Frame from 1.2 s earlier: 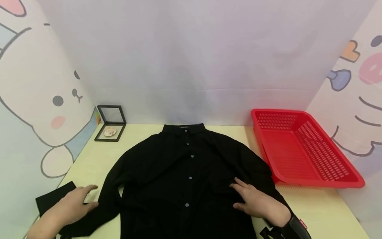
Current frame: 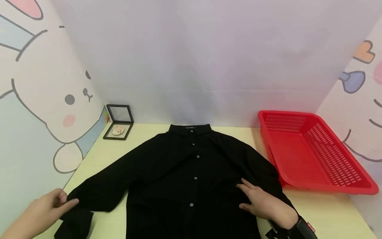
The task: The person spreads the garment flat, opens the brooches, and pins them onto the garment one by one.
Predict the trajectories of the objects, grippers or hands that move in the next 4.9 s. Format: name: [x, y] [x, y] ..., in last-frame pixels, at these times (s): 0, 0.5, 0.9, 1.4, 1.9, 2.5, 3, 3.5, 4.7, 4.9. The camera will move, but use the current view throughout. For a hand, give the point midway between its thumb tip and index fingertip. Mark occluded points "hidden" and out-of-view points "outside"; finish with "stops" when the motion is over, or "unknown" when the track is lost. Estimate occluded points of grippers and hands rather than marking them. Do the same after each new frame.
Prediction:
left hand: [77, 198] [97, 186] [109, 185] [161, 209] [143, 212] stops
right hand: [239, 195] [239, 196] [260, 195] [283, 221] [295, 211] [244, 198] unknown

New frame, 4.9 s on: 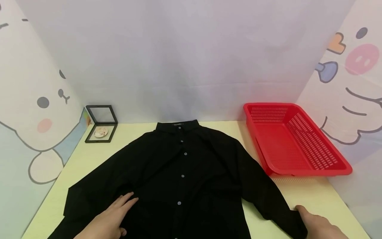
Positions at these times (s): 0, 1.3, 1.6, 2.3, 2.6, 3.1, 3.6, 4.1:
left hand: [135, 215] [136, 215] [137, 215] [153, 212] [161, 165] [161, 131] [166, 132] [164, 122]

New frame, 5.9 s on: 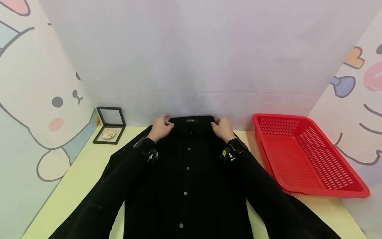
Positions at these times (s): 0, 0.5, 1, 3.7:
left hand: [176, 120] [176, 179] [153, 211] unknown
right hand: [213, 123] [210, 162] [229, 202] outside

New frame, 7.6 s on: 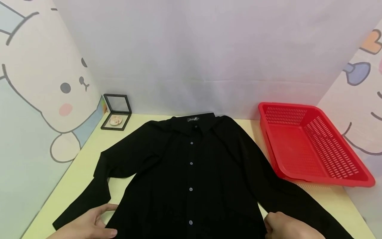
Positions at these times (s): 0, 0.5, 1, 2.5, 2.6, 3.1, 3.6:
black button-up shirt: [191, 177] [192, 179] [192, 179] [192, 174] [193, 174] [193, 164] [193, 165]

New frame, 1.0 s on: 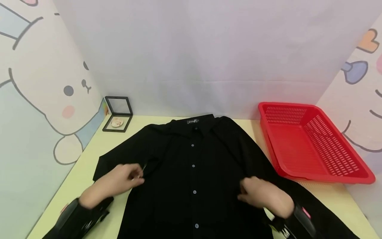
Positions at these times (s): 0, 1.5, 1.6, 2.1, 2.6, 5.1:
black button-up shirt: [194, 179] [194, 174] [194, 174] [195, 164] [195, 166] [195, 172]
left hand: [146, 179] [182, 118] [183, 115] [180, 100] [178, 105] unknown

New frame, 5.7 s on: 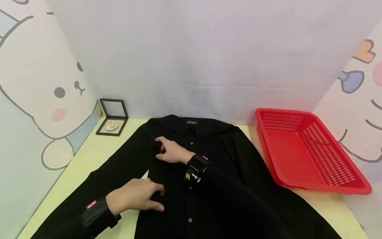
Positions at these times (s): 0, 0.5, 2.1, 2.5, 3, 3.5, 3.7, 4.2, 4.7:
black button-up shirt: [190, 179] [190, 179] [190, 179] [190, 179] [191, 179] [191, 179] [191, 179] [180, 180] [175, 183]
left hand: [166, 201] [135, 185] [142, 198] [145, 150] [160, 149] [164, 158] [169, 161] [158, 165] [168, 171]
right hand: [159, 147] [152, 150] [177, 160] [201, 168] [204, 172] [202, 175] [203, 171] [237, 168] [229, 148]

